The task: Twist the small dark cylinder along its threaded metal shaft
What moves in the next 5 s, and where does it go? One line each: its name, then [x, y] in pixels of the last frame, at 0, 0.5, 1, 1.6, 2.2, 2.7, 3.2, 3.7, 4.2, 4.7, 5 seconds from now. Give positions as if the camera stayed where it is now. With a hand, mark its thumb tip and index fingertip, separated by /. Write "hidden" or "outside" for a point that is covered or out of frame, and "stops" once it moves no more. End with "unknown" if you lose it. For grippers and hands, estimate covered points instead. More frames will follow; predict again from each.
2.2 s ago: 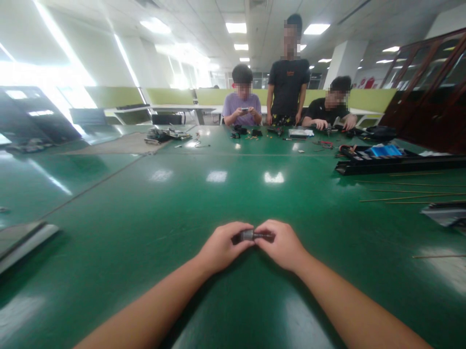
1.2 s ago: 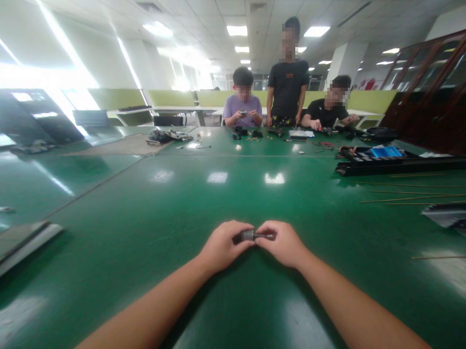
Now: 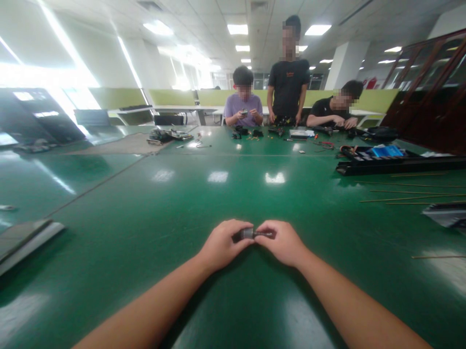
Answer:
right hand: [257, 238]/[255, 237] [257, 238]/[256, 238] [258, 238]/[256, 237] [259, 237]/[257, 236] [259, 238]/[258, 235] [259, 237]/[258, 235] [260, 236]/[259, 234] [260, 236]/[260, 233] stops

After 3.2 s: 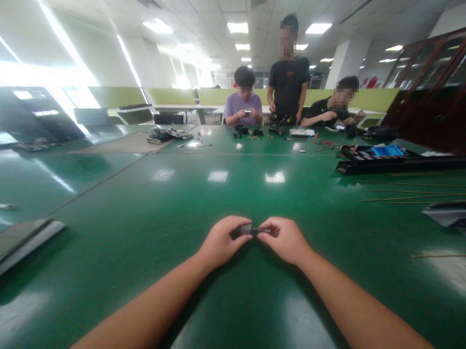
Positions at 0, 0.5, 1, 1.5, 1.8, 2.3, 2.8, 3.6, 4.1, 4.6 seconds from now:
small dark cylinder on threaded metal shaft: [246, 229] [246, 229] [246, 228] [246, 227] [245, 227] [245, 227] [245, 227] [243, 226] [243, 226] [237, 218]
left hand: [249, 236]/[251, 224] [248, 235]/[251, 224] [249, 234]/[250, 223] [248, 234]/[250, 222] [248, 234]/[250, 222] [247, 233]/[250, 221] [248, 234]/[250, 222] [246, 232]/[248, 221] [245, 232]/[247, 221] [243, 223]/[240, 213]

